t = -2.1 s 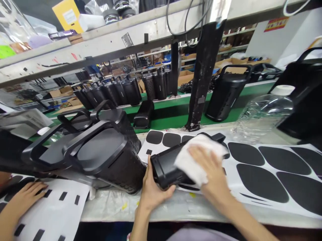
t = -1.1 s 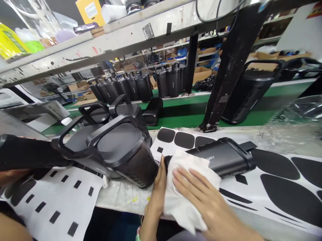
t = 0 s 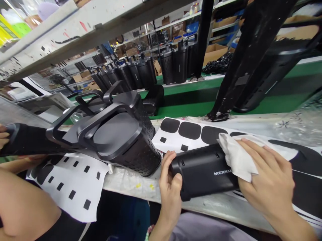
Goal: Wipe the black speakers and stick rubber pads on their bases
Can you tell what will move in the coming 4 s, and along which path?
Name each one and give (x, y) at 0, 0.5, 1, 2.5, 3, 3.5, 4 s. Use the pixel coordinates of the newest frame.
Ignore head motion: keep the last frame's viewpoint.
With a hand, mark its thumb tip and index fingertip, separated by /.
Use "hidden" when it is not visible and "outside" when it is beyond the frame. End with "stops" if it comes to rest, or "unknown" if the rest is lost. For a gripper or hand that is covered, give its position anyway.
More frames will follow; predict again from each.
black speaker with handle: (217, 171) (218, 171) (218, 171) (219, 171) (225, 179) (231, 185) (225, 165)
white wiping cloth: (242, 155) (244, 156) (244, 157) (245, 158) (185, 178) outside outside
left hand: (176, 172)/(173, 155) (177, 173)/(176, 159) (179, 174)/(177, 161) (179, 175)/(177, 161) unknown
right hand: (240, 163)/(235, 139) (242, 164)/(238, 141) (242, 164)/(239, 141) (243, 165)/(240, 142) (196, 193)/(181, 164) (310, 151)/(308, 165) outside/(318, 128)

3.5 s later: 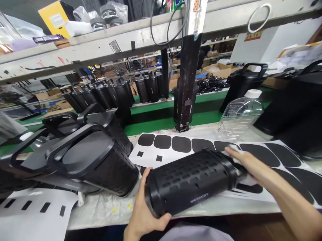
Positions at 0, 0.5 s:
black speaker with handle: (191, 182) (187, 166)
white wiping cloth: (236, 157) (252, 141)
left hand: (165, 209)/(147, 170) (168, 198)/(144, 159)
right hand: (228, 146)/(230, 155) (229, 140)/(227, 131)

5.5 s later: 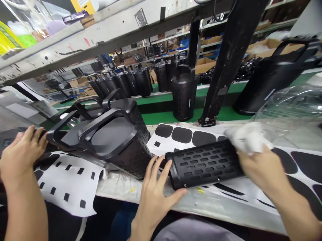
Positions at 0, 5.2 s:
black speaker with handle: (206, 165) (206, 149)
left hand: (178, 186)/(170, 162) (218, 149)/(177, 115)

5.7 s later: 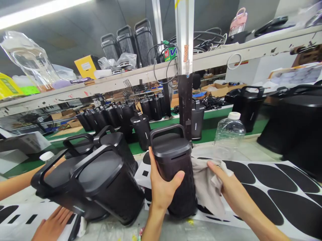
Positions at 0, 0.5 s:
black speaker with handle: (174, 173) (181, 166)
left hand: (180, 169)/(151, 148) (196, 181)/(153, 161)

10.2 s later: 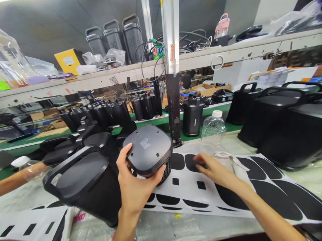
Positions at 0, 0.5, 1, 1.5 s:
black speaker with handle: (150, 155) (146, 151) stops
left hand: (160, 164)/(130, 144) (151, 154)/(124, 137) stops
right hand: (200, 165)/(197, 160) (166, 158)/(165, 154) (165, 159)/(165, 155) (181, 156)/(183, 155)

